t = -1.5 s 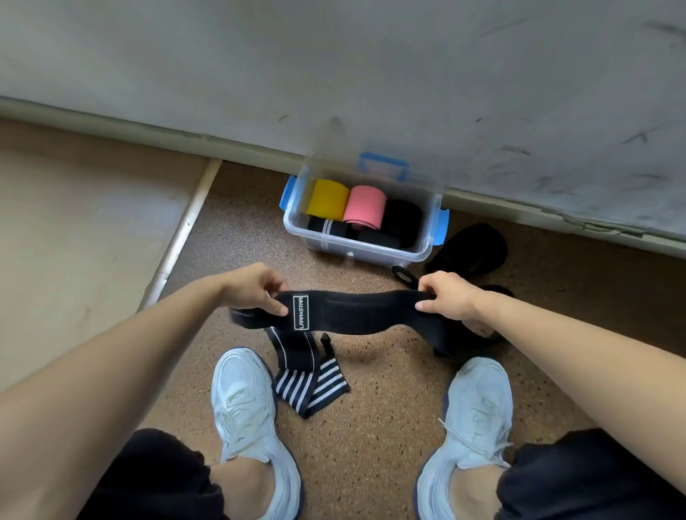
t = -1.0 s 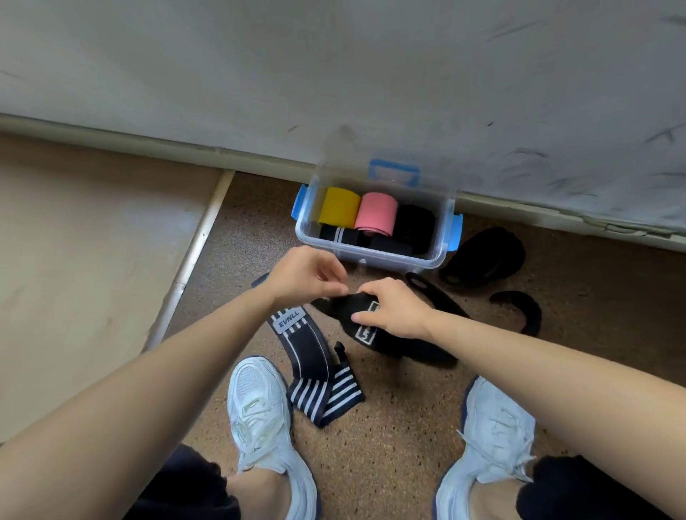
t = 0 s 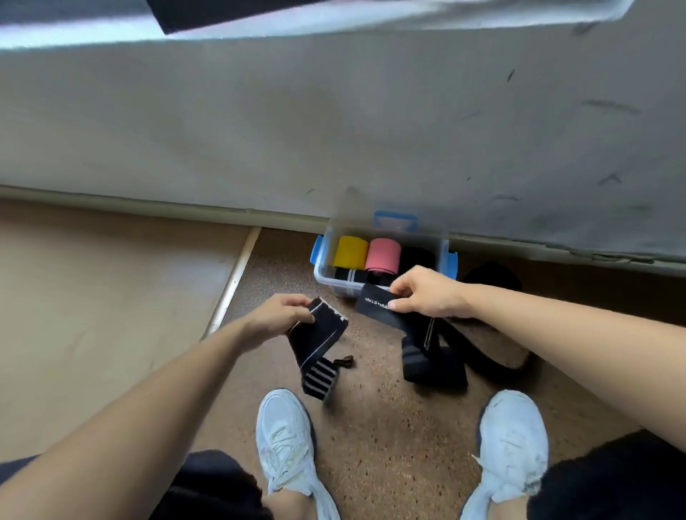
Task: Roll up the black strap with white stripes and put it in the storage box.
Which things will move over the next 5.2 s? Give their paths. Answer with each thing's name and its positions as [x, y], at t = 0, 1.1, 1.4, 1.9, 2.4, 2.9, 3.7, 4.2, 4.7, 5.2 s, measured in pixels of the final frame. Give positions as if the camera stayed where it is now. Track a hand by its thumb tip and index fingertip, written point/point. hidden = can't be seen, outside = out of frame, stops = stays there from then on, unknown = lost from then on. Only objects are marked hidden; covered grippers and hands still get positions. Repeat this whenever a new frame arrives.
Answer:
black wrap with white stripes: [316, 343] [394, 194] [364, 216] [379, 210] [398, 207] [395, 188] [411, 210] [415, 281] [460, 261] [453, 210]
black wrap with white logo patch: [423, 341] [457, 268] [426, 275] [428, 289] [426, 284] [414, 281] [422, 312] [453, 330] [488, 321] [430, 339]
left hand: [310, 320]/[318, 319] [355, 199]/[354, 231] [371, 229]/[373, 241] [377, 234]/[380, 224] [394, 232]/[395, 220] [403, 242]/[391, 217] [382, 215]/[375, 250] [396, 267]/[417, 237] [352, 280]/[354, 273] [395, 200]/[394, 212]
right hand: [389, 306]/[405, 311] [467, 183]/[432, 192] [435, 211]/[405, 216] [426, 206]/[415, 225] [425, 212]/[431, 227] [418, 210]/[433, 207] [398, 225]/[425, 226] [420, 253]/[419, 240] [480, 227]/[491, 225] [408, 252]/[402, 205]

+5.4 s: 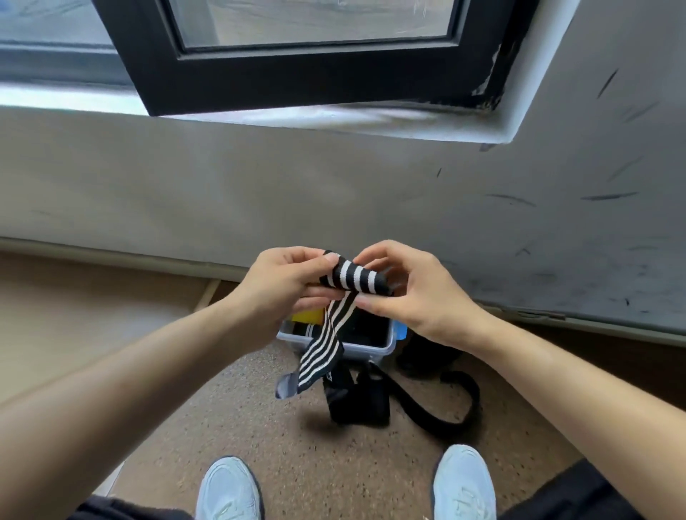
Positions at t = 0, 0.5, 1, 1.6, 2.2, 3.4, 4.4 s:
black wrap with white stripes: [339, 309] [375, 309] [365, 326] [363, 316] [377, 279] [370, 268] [372, 273]
black wrap with white logo patch: [357, 397] [366, 402] [372, 411] [368, 411] [375, 403] [374, 371] [377, 372]
left hand: [336, 257]/[339, 264] [358, 288]/[359, 257] [352, 265]/[358, 254] [350, 250]/[359, 253] [370, 200]/[374, 190] [360, 214]/[369, 195] [367, 229]/[367, 207]
right hand: [356, 303]/[358, 269] [369, 261]/[369, 281] [373, 257]/[365, 255] [373, 266]/[370, 254] [391, 179]/[378, 200] [395, 192]/[371, 216] [387, 203]/[368, 218]

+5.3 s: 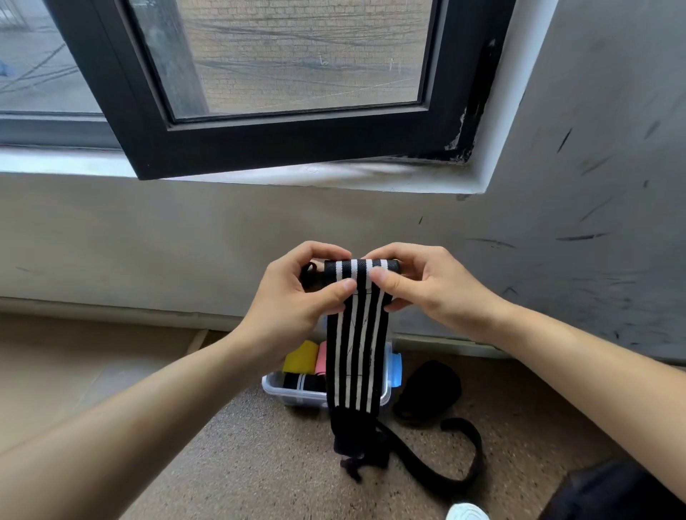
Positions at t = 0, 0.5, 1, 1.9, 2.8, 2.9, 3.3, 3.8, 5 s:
black wrap with white stripes: [357, 332] [369, 326] [359, 316] [368, 322] [365, 299] [364, 300] [356, 297] [360, 303] hidden
black wrap with white logo patch: [361, 443] [374, 441] [353, 428] [376, 428] [387, 412] [381, 416] [332, 386] [378, 388] [366, 354]
left hand: [352, 286]/[349, 264] [358, 285]/[346, 260] [353, 290]/[350, 272] [356, 279]/[359, 282] [364, 274]/[361, 266] [359, 263]/[361, 273] [354, 264]/[352, 255] [364, 293]/[344, 249] [364, 301]/[353, 254]
right hand: [374, 274]/[364, 269] [381, 269]/[368, 266] [372, 293]/[362, 254] [371, 294]/[363, 265] [380, 268]/[365, 265] [377, 276]/[364, 263] [370, 287]/[357, 249] [375, 270]/[358, 263] [372, 266]/[366, 266]

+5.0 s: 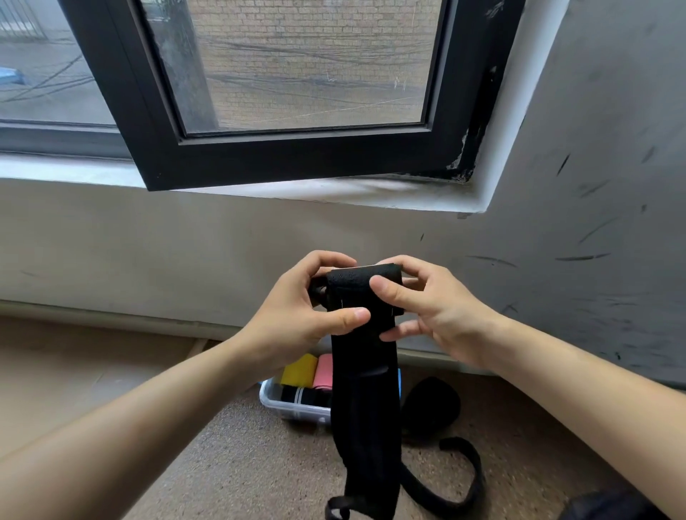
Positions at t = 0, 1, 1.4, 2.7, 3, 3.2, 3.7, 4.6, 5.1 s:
black wrap with white logo patch: [366, 370] [367, 338] [364, 338] [365, 318] [360, 327] [360, 329] [366, 319] [363, 303] [368, 303]
left hand: [364, 317]/[355, 270] [366, 316]/[356, 270] [366, 328]/[354, 268] [365, 310]/[355, 274] [358, 278]/[362, 282] [356, 288]/[355, 276] [361, 312]/[354, 260] [353, 295]/[345, 259] [360, 296]/[355, 281]
right hand: [373, 283]/[367, 282] [380, 282]/[358, 283] [377, 293]/[364, 279] [378, 293]/[367, 271] [375, 320]/[369, 269] [371, 323]/[368, 264] [380, 281]/[364, 284] [385, 274]/[360, 288] [386, 323]/[373, 274]

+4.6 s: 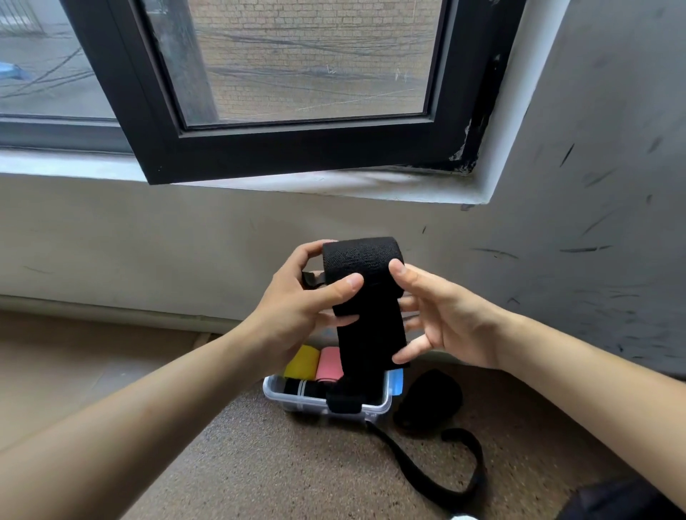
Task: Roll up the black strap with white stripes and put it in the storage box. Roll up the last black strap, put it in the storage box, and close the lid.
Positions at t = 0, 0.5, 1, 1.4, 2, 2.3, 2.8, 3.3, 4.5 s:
black wrap with white logo patch: [366, 295] [370, 294] [361, 293] [353, 312] [328, 356] [319, 359] [312, 363] stops
black wrist strap with thumb hole: [439, 495] [439, 495] [439, 495] [439, 495] [439, 495] [439, 495] [439, 495] [439, 495] [341, 516]
second black wrist strap with thumb hole: [430, 400] [430, 400] [430, 400] [430, 400] [430, 400] [430, 400] [430, 400] [423, 400] [416, 443]
left hand: [356, 287]/[348, 251] [363, 287]/[358, 273] [363, 313]/[347, 277] [350, 321]/[329, 315] [331, 352]/[312, 346] [318, 359]/[305, 349] [304, 371]/[309, 351] [337, 391]/[331, 364] [320, 476]/[321, 459]
right hand: [388, 266]/[363, 280] [389, 314]/[375, 266] [385, 304]/[375, 262] [367, 300]/[367, 286] [342, 357]/[346, 347] [327, 371]/[326, 342] [348, 361]/[339, 345] [425, 392]/[421, 372] [420, 434]/[419, 427]

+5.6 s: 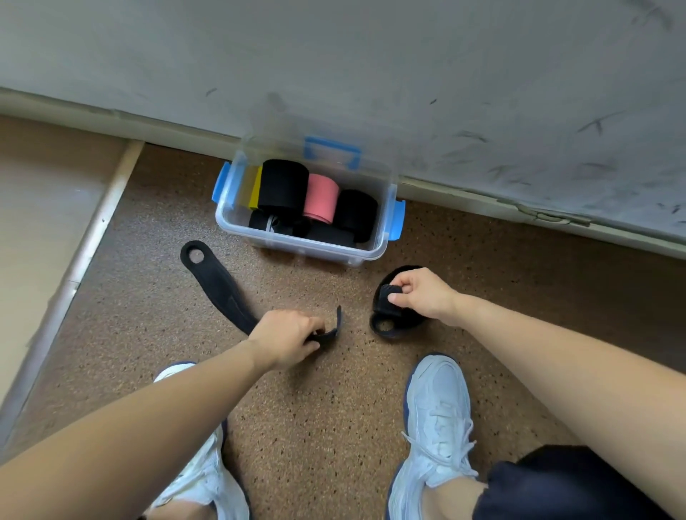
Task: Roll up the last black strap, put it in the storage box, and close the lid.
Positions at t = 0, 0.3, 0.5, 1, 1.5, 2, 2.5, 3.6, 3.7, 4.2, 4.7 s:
black wrist strap with thumb hole: [247, 319] [285, 317] [295, 309] [354, 245] [432, 134] [379, 107] [401, 75] outside outside outside outside
second black wrist strap with thumb hole: [398, 303] [417, 313] [434, 313] [459, 386] [550, 214] [495, 204] [459, 259] [419, 233] [425, 228] [447, 252] [440, 222]
left hand: [320, 343]/[319, 330] [326, 314]/[326, 315] [329, 279]/[329, 280] [373, 111]/[377, 149] [403, 159]/[413, 155] [336, 91]/outside [381, 113]/[416, 11] [421, 149]/outside [428, 140]/outside [449, 83]/[423, 43] [436, 117]/outside
right hand: [390, 298]/[389, 300] [412, 285]/[409, 282] [421, 260]/[422, 259] [448, 221]/[405, 227] [590, 9]/[570, 18] [539, 71]/[491, 78] [495, 78]/[482, 73] [469, 108]/[511, 36] [479, 95]/[529, 29] [489, 80]/[552, 39] [473, 109]/[500, 28]

